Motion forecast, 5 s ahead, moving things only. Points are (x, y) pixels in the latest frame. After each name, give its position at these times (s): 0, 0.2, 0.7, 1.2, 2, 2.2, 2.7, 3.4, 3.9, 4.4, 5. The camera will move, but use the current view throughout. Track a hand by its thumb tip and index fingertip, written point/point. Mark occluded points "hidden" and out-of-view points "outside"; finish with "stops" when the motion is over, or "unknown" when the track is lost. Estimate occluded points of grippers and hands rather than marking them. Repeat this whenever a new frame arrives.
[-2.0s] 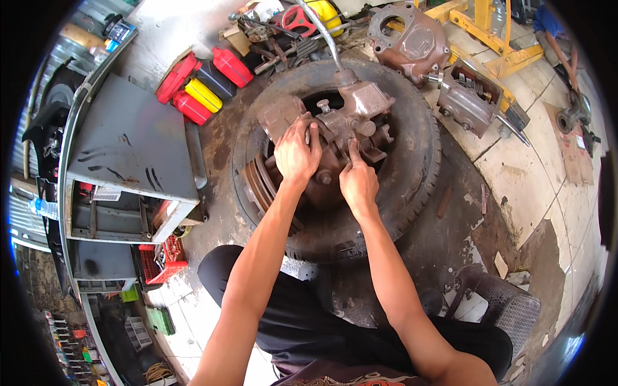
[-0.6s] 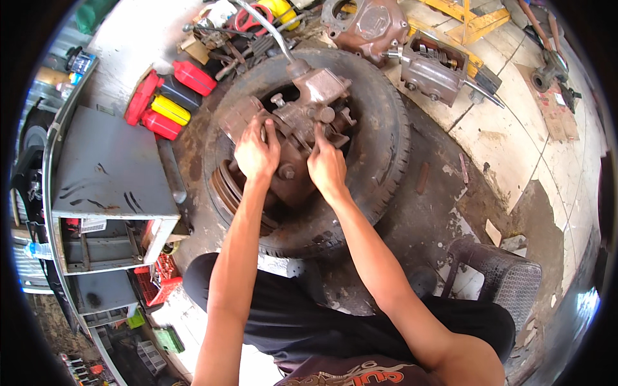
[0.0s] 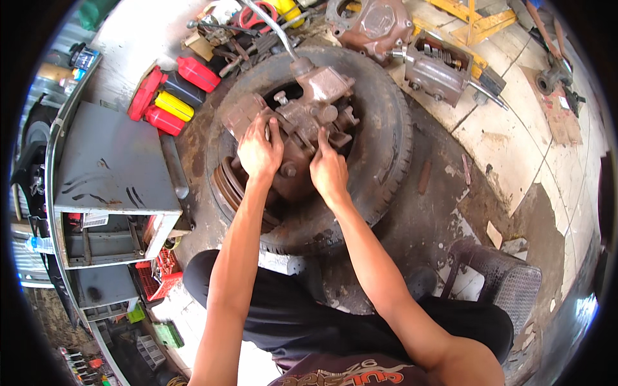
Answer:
folded reddish sandpaper strip: (323, 130) (324, 123) (319, 118) (315, 121) hidden hidden hidden hidden (307, 114) (318, 125) (318, 134)
flat gray metal scraper: (267, 132) (269, 130) (271, 129) (272, 130) (281, 126) (281, 127) (281, 125) (279, 126) (274, 127) (275, 128) (275, 134)
right hand: (320, 151)/(325, 127) (318, 151)/(322, 127) (315, 140)/(319, 118) (313, 141)/(311, 120) (320, 128)/(313, 113) (334, 162)/(326, 152) (340, 160)/(333, 148) (321, 125)/(314, 111) (318, 126)/(311, 116) (325, 149)/(315, 126) (324, 156)/(311, 126)

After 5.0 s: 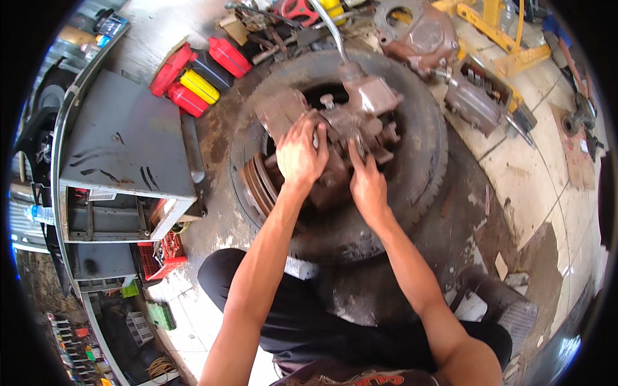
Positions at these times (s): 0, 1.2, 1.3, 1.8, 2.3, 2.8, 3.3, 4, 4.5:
folded reddish sandpaper strip: (357, 144) (358, 142) (368, 140) (360, 143) (366, 142) (363, 139) (400, 149) (388, 170) (371, 139)
flat gray metal scraper: (316, 137) (319, 134) (322, 134) (322, 134) (320, 133) (318, 133) (314, 99) (349, 131) (306, 115)
left hand: (323, 125)/(319, 121) (325, 124)/(320, 120) (325, 123)/(320, 120) (326, 123)/(321, 120) (325, 121)/(320, 118) (324, 121)/(319, 116) (340, 98)/(343, 105) (374, 157)/(366, 146) (317, 123)/(296, 116)
right hand: (359, 167)/(353, 135) (361, 164)/(360, 136) (362, 163)/(359, 137) (361, 162)/(360, 137) (361, 161)/(361, 137) (368, 147)/(363, 139) (420, 147)/(389, 135) (377, 168)/(374, 154) (372, 145)/(373, 134)

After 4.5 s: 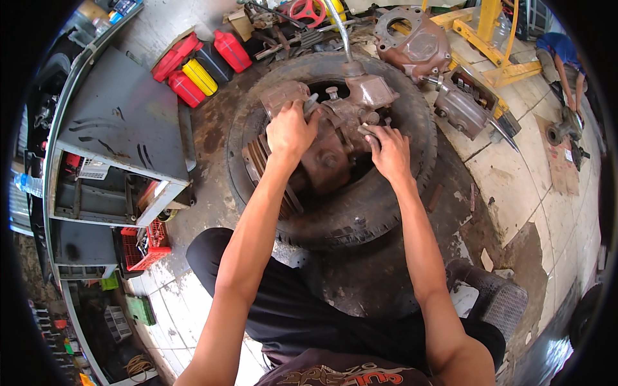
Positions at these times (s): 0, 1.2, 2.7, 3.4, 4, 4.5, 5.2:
folded reddish sandpaper strip: (367, 131) (349, 134) (350, 132) (360, 126) (354, 128) (356, 128) (348, 133)
flat gray metal scraper: (310, 104) (319, 110) stops
right hand: (368, 137)/(369, 128) (362, 137)/(356, 128) stops

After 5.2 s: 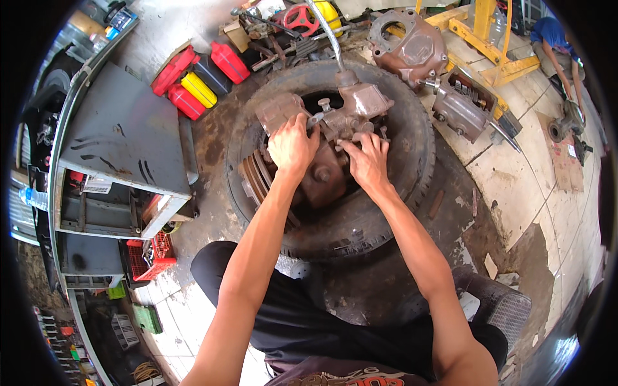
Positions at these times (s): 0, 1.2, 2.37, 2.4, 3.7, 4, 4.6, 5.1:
folded reddish sandpaper strip: (343, 144) (344, 144) (342, 144) (346, 140) (341, 141) (354, 134) (351, 135) (342, 143)

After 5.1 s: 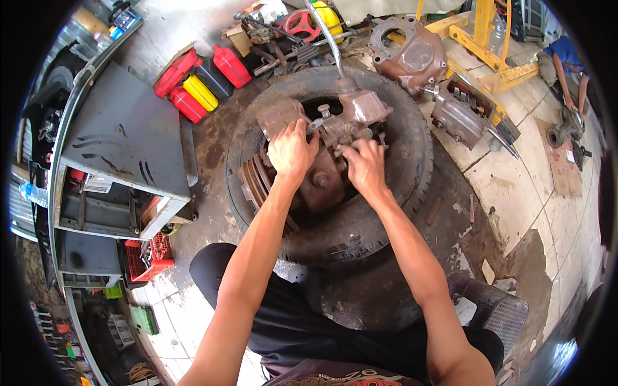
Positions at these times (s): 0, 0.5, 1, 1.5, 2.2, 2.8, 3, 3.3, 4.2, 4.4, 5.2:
folded reddish sandpaper strip: (341, 150) (371, 127) hidden hidden hidden hidden (350, 141) (364, 167) (347, 144) (356, 148) (351, 140)
right hand: (350, 156)/(344, 149) (371, 132)/(376, 122) (362, 180)/(356, 174) (366, 183)/(359, 181) (367, 180)/(359, 173) (363, 154)/(351, 136) (358, 167)/(347, 149) (369, 170)/(362, 159) (347, 160)/(349, 141) (353, 159)/(351, 146) (354, 150)/(349, 143)

